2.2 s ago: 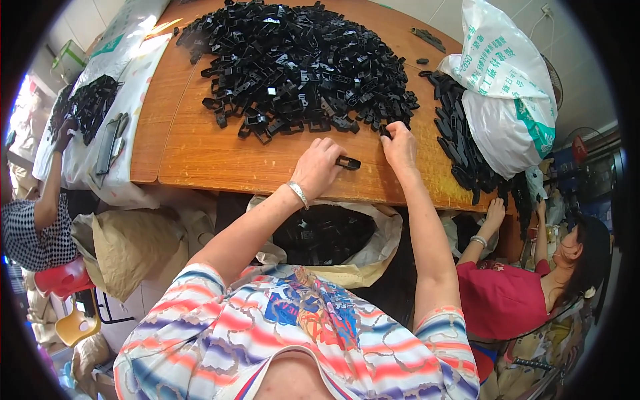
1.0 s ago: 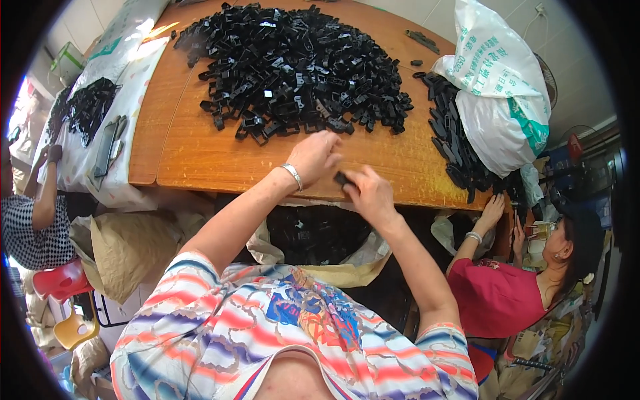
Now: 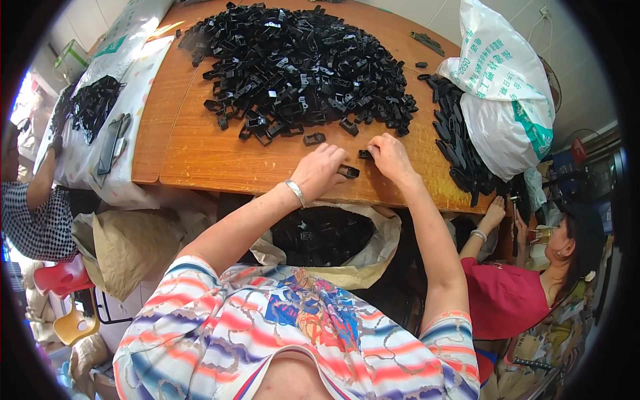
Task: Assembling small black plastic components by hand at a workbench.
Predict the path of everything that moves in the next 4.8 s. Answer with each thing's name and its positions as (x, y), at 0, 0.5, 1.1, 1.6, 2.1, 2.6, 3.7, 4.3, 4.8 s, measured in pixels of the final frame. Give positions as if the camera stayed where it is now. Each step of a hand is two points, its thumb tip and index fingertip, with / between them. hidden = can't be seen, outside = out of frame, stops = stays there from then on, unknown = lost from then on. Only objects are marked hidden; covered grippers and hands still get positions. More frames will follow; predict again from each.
black plastic buckle frame: (347, 171) (348, 172) (346, 170) (347, 189) hidden hidden hidden hidden hidden
black plastic buckle insert: (366, 154) (365, 165) (356, 170) (351, 190) hidden hidden hidden hidden hidden
black plastic buckle frame: (314, 139) (314, 139) (314, 139) (314, 139) (329, 145) (345, 155) (342, 166) (338, 166) hidden
black plastic buckle insert: hidden hidden hidden hidden hidden (386, 137) (370, 159) (344, 168) hidden
left hand: (343, 176)/(345, 161) (337, 172)/(341, 159) (337, 175)/(339, 162) (338, 180)/(340, 166) (323, 150)/(324, 139) (336, 163)/(338, 156) (333, 169)/(334, 157) (335, 170)/(334, 159) (340, 129)/(344, 126)
right hand: (368, 146)/(370, 146) (366, 167)/(364, 156) (354, 174)/(354, 163) (356, 197)/(354, 183) (382, 156)/(382, 148) (386, 144)/(389, 127) (371, 164)/(371, 154) (345, 174)/(343, 161) (367, 180)/(364, 174)

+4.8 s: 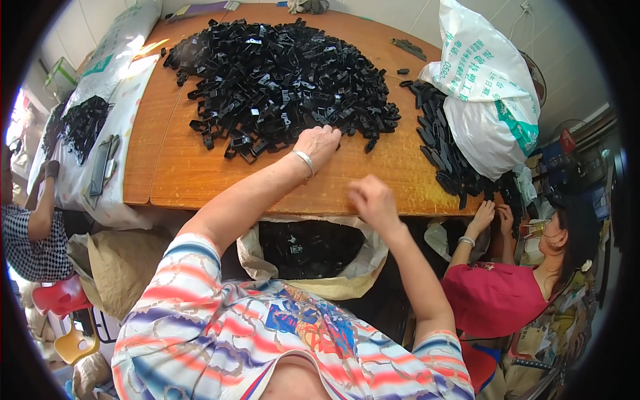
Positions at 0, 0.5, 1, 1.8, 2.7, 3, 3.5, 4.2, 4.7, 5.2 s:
black plastic buckle frame: (336, 141) (337, 164) (333, 172) (328, 169) hidden hidden hidden hidden hidden hidden
black plastic buckle insert: (370, 145) (366, 162) (369, 171) (333, 170) hidden hidden hidden hidden hidden hidden
black plastic buckle frame: hidden hidden hidden hidden (337, 174) (328, 172) (328, 173) (328, 204) hidden hidden
black plastic buckle insert: hidden hidden hidden hidden (352, 131) (349, 163) (343, 169) (333, 206) hidden hidden
black plastic buckle frame: hidden hidden hidden hidden hidden hidden hidden hidden (320, 143) (338, 179)
black plastic buckle insert: hidden hidden hidden hidden hidden hidden hidden hidden (370, 136) (361, 172)
left hand: (326, 142)/(330, 139) (331, 170)/(332, 165) (327, 177)/(331, 158) (326, 174)/(327, 163) (329, 176)/(339, 165) (323, 179)/(329, 158) (322, 178)/(321, 166) (316, 162)/(317, 147) (319, 152)/(319, 141) (332, 179)/(339, 166)
right hand: (354, 192)/(351, 186) (364, 164)/(362, 155) (369, 177)/(374, 168) (342, 173)/(341, 166) (350, 137)/(354, 126) (355, 160)/(354, 157) (346, 174)/(345, 164) (333, 211)/(332, 199) (374, 142)/(372, 131) (367, 163)/(366, 159)

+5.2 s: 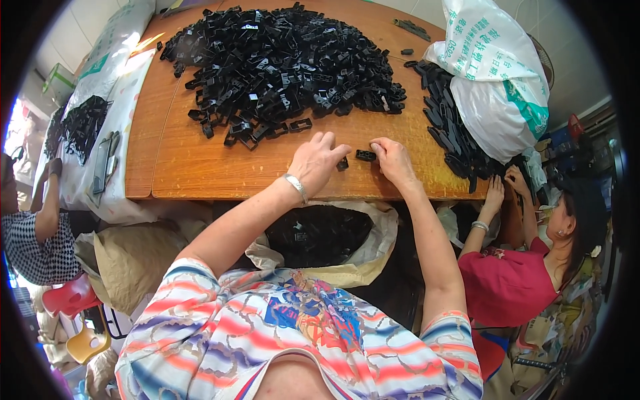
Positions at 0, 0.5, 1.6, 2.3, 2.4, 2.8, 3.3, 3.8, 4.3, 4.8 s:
black plastic buckle frame: (300, 125) (300, 125) (316, 133) (333, 148) (330, 148) (328, 148) (326, 145) (324, 201) hidden hidden
black plastic buckle insert: hidden hidden (344, 113) (358, 140) (342, 144) (338, 148) (332, 146) (330, 201) hidden hidden
left hand: (335, 163)/(342, 149) (326, 161)/(329, 152) (310, 140)/(312, 132) (325, 151)/(327, 139) (324, 153)/(325, 141) (324, 154)/(323, 143) (326, 151)/(324, 141) (289, 132)/(288, 124) (324, 165)/(327, 155) (324, 166)/(326, 152)
right hand: (372, 145)/(370, 141) (361, 163)/(361, 151) (351, 128)/(346, 120) (350, 151)/(362, 143) (343, 149)/(350, 140) (337, 152)/(338, 141) (336, 155)/(333, 142) (332, 208)/(328, 195) (324, 114)/(325, 103) (345, 108)/(339, 93)

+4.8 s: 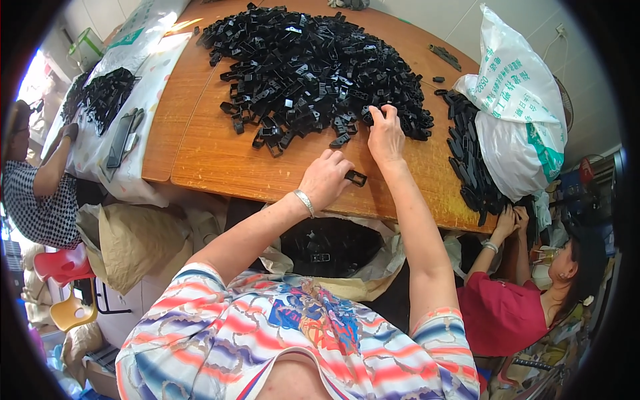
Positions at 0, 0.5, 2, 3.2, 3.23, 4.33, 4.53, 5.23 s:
black plastic buckle insert: (374, 116) (389, 151) (370, 181) hidden hidden hidden hidden hidden
black plastic buckle frame: (340, 141) (340, 141) (340, 141) (346, 148) (348, 150) (346, 164) stops
black plastic buckle insert: hidden (370, 160) (365, 157) (363, 163) (363, 166) (351, 166) stops
left hand: (346, 180)/(351, 167) (351, 179)/(355, 167) (353, 184)/(356, 171) (339, 155)/(335, 149) (339, 158)/(336, 153) (341, 169)/(342, 158) (340, 168)/(339, 158) (349, 161)/(343, 158)
right hand: (373, 126)/(371, 110) (381, 151)/(385, 141) (371, 189)/(375, 178) (365, 167)/(368, 162) (364, 169)/(367, 165) (355, 172)/(352, 153) (357, 168)/(356, 154) (349, 173)/(354, 162)

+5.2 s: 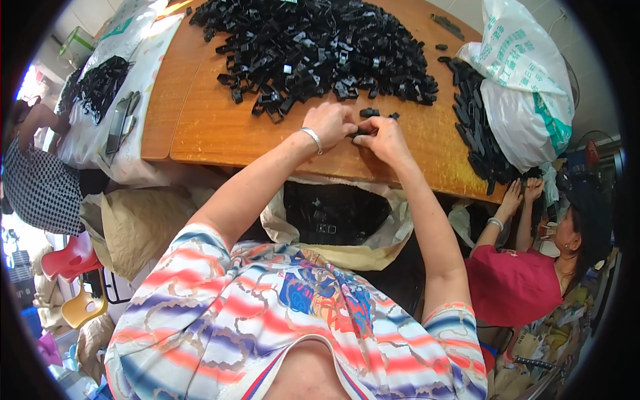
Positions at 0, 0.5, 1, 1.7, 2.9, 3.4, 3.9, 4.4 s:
black plastic buckle insert: (369, 113) (369, 113) (365, 133) (384, 143) (361, 137) (355, 190) hidden hidden
black plastic buckle insert: (393, 117) (393, 117) (393, 117) (393, 117) (393, 117) (393, 117) (393, 120) (387, 133)
black plastic buckle frame: hidden (348, 93) (354, 109) (362, 131) (355, 135) (350, 188) hidden hidden
black plastic buckle frame: hidden hidden hidden hidden hidden (330, 84) (340, 105) (350, 125)
left hand: (353, 128)/(347, 125) (334, 99)/(340, 93) (346, 110)/(350, 105) (353, 131)/(359, 118) (352, 141)/(353, 130) (329, 94)/(330, 73) (356, 125)/(362, 123) (348, 128)/(352, 114)
right hand: (354, 141)/(359, 129) (369, 151)/(368, 142) (368, 134)/(367, 127) (380, 146)/(388, 142) (364, 146)/(363, 131) (355, 198)/(358, 183) (397, 122)/(390, 113) (383, 136)/(385, 129)

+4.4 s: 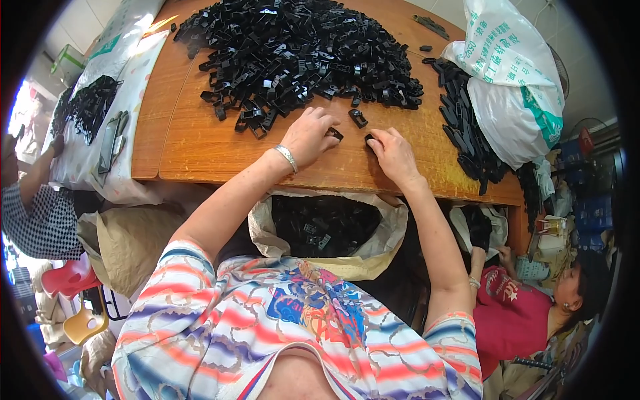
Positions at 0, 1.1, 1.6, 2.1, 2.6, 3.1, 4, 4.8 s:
black plastic buckle insert: (370, 140) (341, 142) (342, 145) (337, 146) hidden hidden hidden hidden
black plastic buckle frame: (358, 118) (358, 118) (358, 118) (358, 118) (354, 112) (364, 122) (368, 148) (352, 150)
black plastic buckle insert: hidden hidden hidden hidden hidden (382, 95) (376, 153) (366, 150)
left hand: (332, 137)/(336, 122) (328, 147)/(329, 136) (329, 148)/(329, 137) (329, 146)/(329, 137) (364, 119)/(350, 107) (365, 127)/(355, 115) (351, 144)/(355, 140) (347, 153)/(348, 141)
right hand: (369, 142)/(371, 135) (344, 145)/(342, 135) (344, 149)/(343, 137) (342, 150)/(340, 137) (341, 204)/(345, 193) (379, 99)/(385, 93) (375, 157)/(377, 144) (366, 156)/(370, 145)

